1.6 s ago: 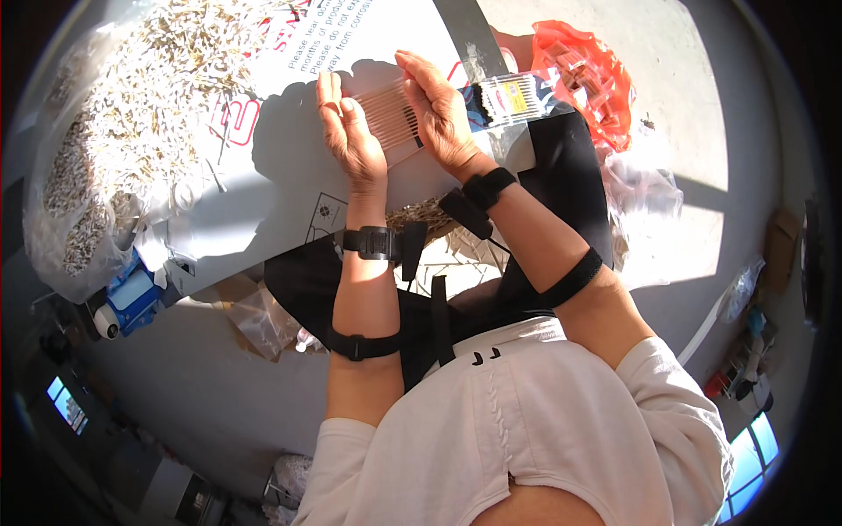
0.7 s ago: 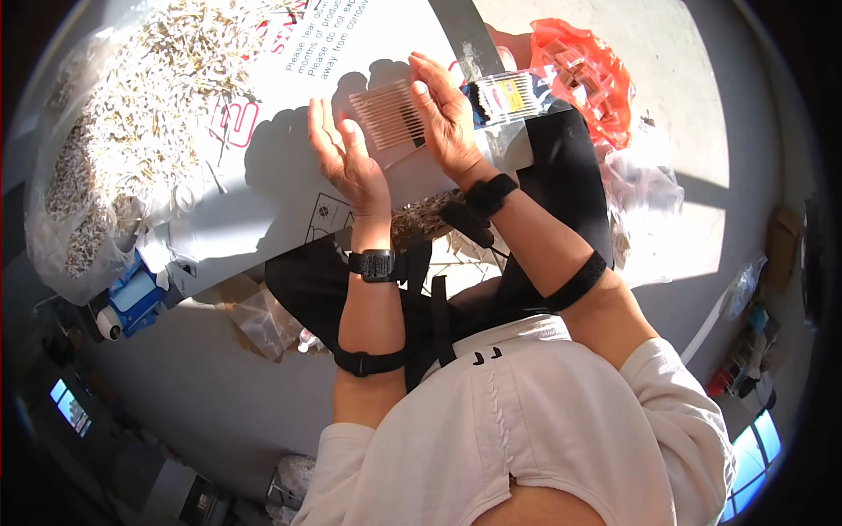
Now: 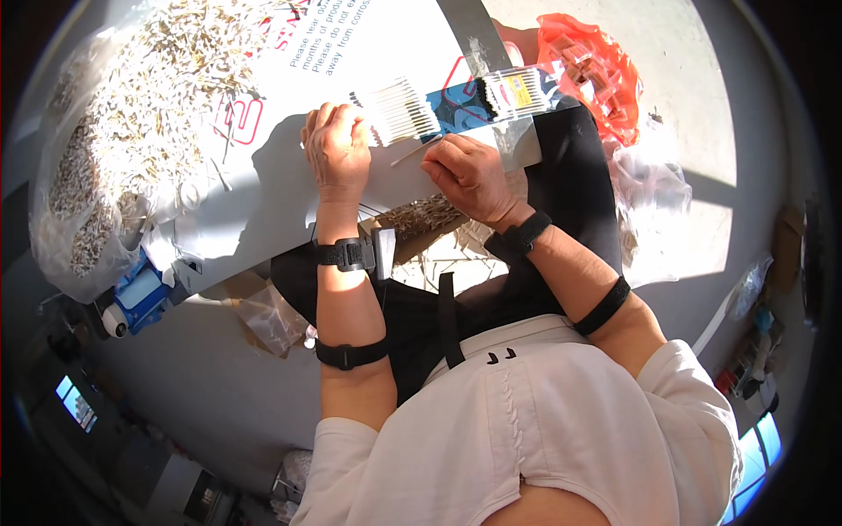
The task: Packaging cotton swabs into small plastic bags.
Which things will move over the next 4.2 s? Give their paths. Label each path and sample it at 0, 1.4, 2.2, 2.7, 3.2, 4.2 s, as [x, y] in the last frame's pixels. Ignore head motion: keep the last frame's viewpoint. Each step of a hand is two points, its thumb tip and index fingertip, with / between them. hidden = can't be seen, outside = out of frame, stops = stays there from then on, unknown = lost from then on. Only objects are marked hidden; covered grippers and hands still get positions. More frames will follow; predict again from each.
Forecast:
left hand: [361, 123]/[360, 119] [413, 156]/[383, 116] [437, 163]/[385, 115] stops
right hand: [428, 165]/[436, 162] [446, 136]/[444, 127] [440, 127]/[437, 121] [436, 121]/[432, 113] [430, 115]/[426, 108] [419, 93]/[416, 90]

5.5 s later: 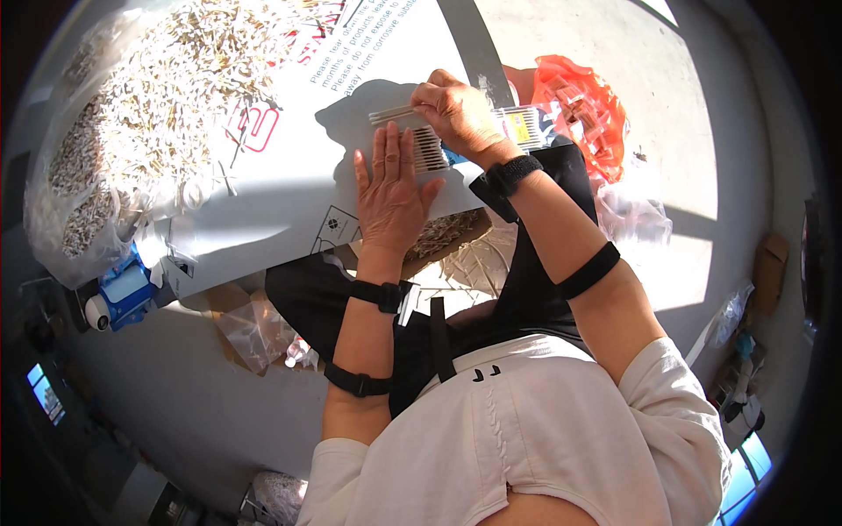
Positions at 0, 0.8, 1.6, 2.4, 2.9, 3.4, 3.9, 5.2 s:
row of cotton swabs: [413, 150] [413, 153] [419, 151] [422, 148] [427, 147] [462, 133] [493, 131] [522, 129]
single cotton swab: [393, 116] [408, 59] stops
single cotton swab: [391, 109] [363, 62] stops
right hand: [420, 105]/[419, 100] [497, 219]/[500, 213] [444, 159]/[433, 134] [444, 162]/[429, 137] [495, 154]/[508, 105] [494, 152]/[505, 105] [500, 150]/[505, 105] [538, 101]/[529, 94]

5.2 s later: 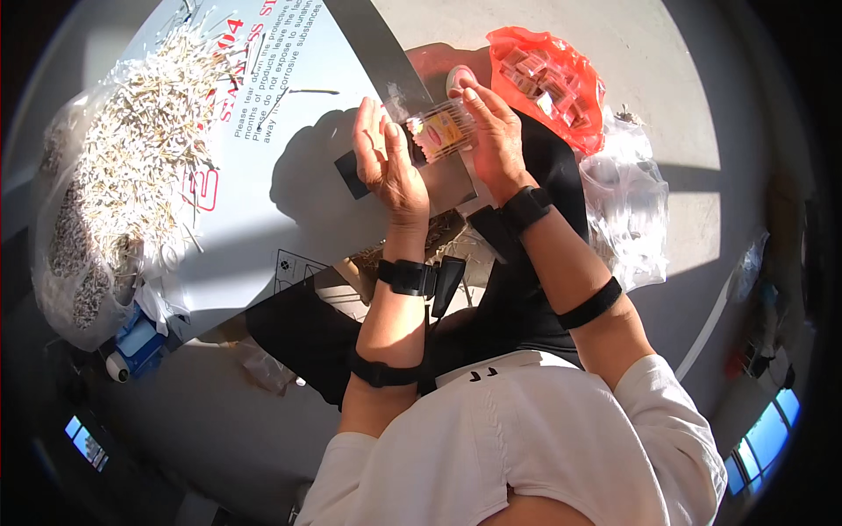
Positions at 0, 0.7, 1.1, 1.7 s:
single cotton swab: [313, 91] [309, 114] [327, 197] [327, 198]
single cotton swab: [275, 107] [277, 105] [315, 177] [318, 178]
left hand: [388, 123]/[364, 100] [275, 120]/[269, 116] [263, 174]/[248, 169] [228, 160]/[227, 172]
right hand: [467, 90]/[459, 84] [329, 105]/[330, 98] [349, 191]/[342, 174] [345, 188]/[341, 177]

